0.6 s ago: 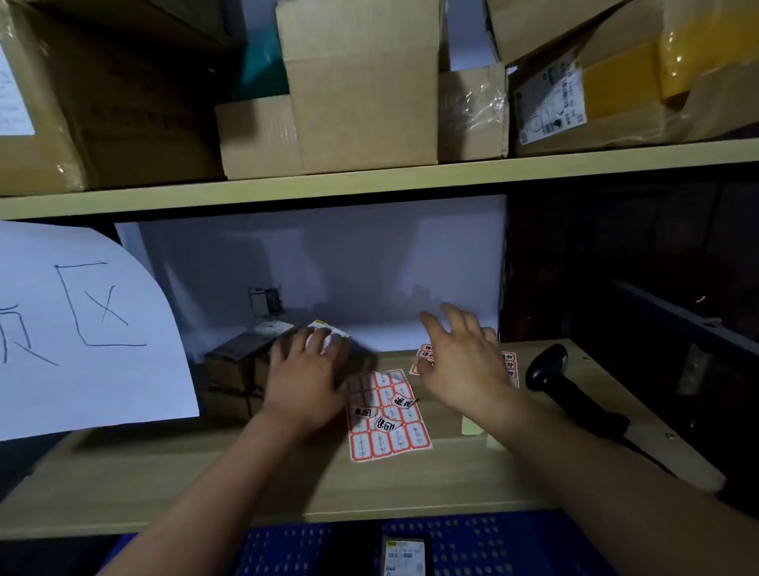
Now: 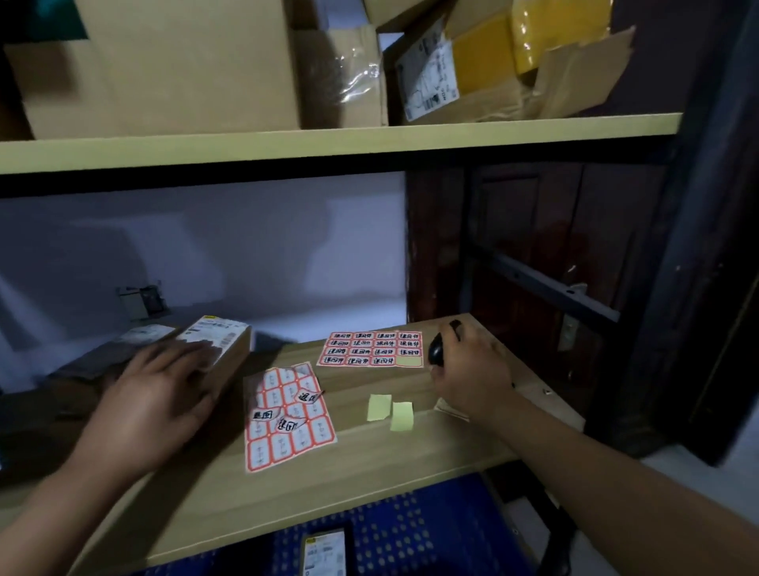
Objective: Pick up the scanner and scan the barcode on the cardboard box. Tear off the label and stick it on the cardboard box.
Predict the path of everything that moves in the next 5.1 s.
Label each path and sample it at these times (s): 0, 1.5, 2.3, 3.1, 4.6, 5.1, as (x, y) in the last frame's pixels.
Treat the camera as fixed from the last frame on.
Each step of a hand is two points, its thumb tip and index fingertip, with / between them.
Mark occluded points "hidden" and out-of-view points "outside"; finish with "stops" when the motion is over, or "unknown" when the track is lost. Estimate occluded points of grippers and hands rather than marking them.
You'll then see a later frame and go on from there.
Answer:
black handheld barcode scanner: (457, 356) (415, 315) (454, 334) (482, 370) (465, 376) (465, 376)
small cardboard box with white and yellow shipping label: (204, 359) (329, 326) (309, 348) (258, 367) (229, 378) (214, 359)
red-bordered sticker with black characters: (308, 397) (308, 397) (308, 397) (308, 397) (226, 394) (219, 376)
left hand: (214, 398)/(211, 359) (330, 397)/(346, 342) (326, 411)/(321, 366) (285, 424)/(268, 381) (259, 443)/(210, 396) (243, 430)/(190, 388)
right hand: (436, 367)/(446, 333) (394, 294)/(399, 334) (450, 352)/(452, 321) (432, 374)/(433, 345) (220, 401)/(221, 358) (212, 376)/(265, 324)

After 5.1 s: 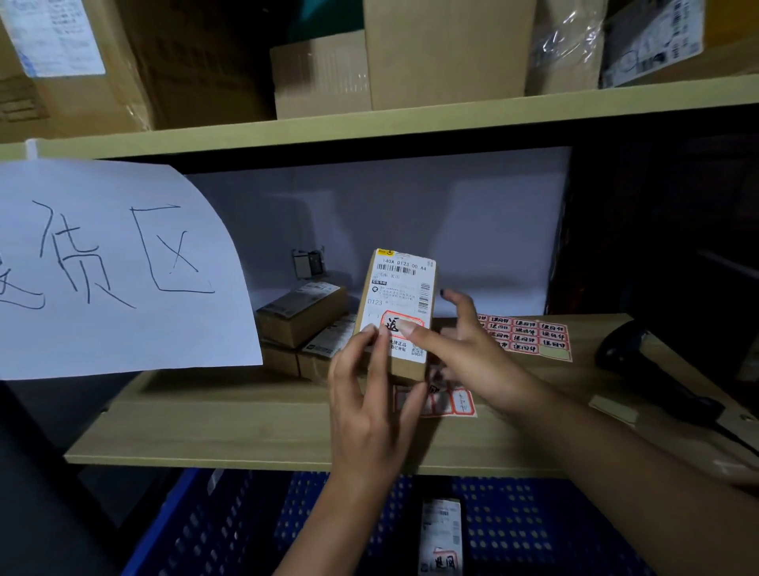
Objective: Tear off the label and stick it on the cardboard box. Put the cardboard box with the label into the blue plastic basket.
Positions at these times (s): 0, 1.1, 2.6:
small cardboard box with white and yellow shipping label: (397, 314) (437, 391) (448, 536)
red-bordered sticker with black characters: (402, 328) (439, 393) hidden
left hand: (416, 379)/(378, 334) (440, 468)/(426, 394) (435, 544)/(445, 510)
right hand: (401, 326)/(435, 290) (458, 407)/(445, 381) (446, 558)/(433, 528)

